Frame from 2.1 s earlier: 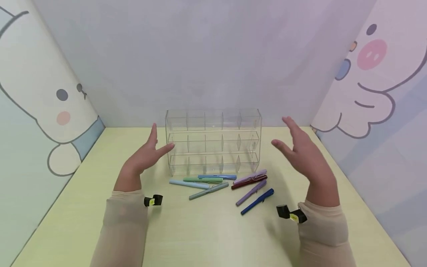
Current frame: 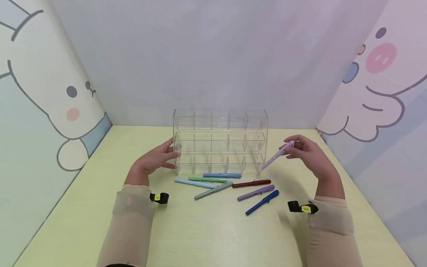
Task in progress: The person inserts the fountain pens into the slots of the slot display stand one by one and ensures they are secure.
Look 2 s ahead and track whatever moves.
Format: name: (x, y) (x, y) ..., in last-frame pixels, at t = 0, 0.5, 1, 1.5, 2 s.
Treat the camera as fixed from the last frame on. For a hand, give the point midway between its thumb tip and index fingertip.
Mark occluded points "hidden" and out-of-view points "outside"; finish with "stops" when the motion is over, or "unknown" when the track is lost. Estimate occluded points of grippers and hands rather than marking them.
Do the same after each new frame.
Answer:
light lilac fountain pen: (278, 156) (282, 135) (250, 119) (226, 101) (218, 109)
right hand: (288, 146) (301, 124) (268, 105) (244, 87) (234, 93)

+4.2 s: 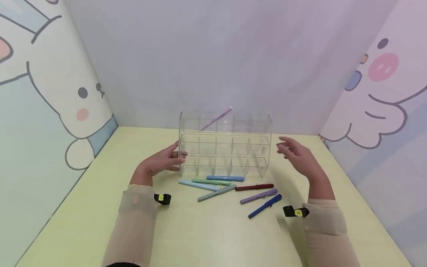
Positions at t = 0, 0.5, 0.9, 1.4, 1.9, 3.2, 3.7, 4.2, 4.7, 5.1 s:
dark red fountain pen: (254, 187) (254, 187) (254, 187) (257, 180) (267, 176) (262, 186) (259, 176) (274, 167) (271, 142) (255, 109)
right hand: (281, 143) (270, 185) (269, 190) (274, 183) (279, 161) (272, 178) (277, 176) (285, 156) (285, 126) (275, 93)

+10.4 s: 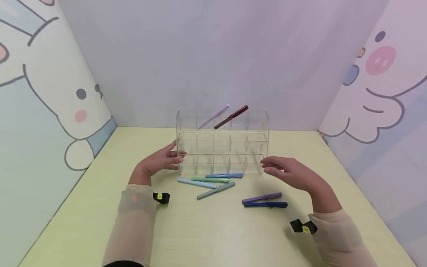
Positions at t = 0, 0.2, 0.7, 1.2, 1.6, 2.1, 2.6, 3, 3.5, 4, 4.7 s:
purple fountain pen: (262, 198) (262, 198) (262, 198) (261, 198) (261, 195) (257, 187) (256, 176) (258, 165) (261, 151) (265, 132) (269, 104)
right hand: (264, 169) (263, 177) (268, 193) (273, 200) (274, 196) (268, 183) (269, 169) (272, 159) (278, 143) (282, 121) (288, 92)

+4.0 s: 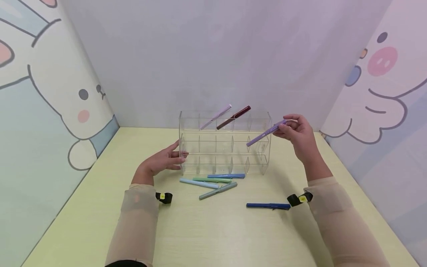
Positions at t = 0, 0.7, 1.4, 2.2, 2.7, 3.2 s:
purple fountain pen: (267, 133) (271, 104) (257, 114) (252, 118) stops
right hand: (284, 122) (290, 93) (274, 102) (269, 108) (269, 107) (279, 108)

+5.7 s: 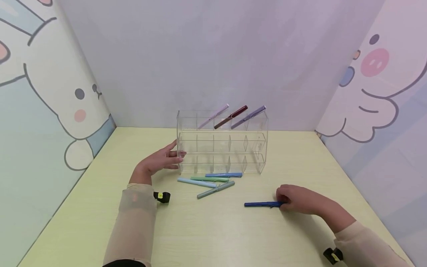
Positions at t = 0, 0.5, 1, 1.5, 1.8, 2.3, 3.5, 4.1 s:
dark blue fountain pen: (266, 204) (262, 198) (263, 192) (260, 186) (255, 173) (241, 150) (227, 131) (216, 137)
right hand: (282, 209) (278, 198) (276, 186) (274, 175) (270, 162) (258, 142) (241, 122) (229, 129)

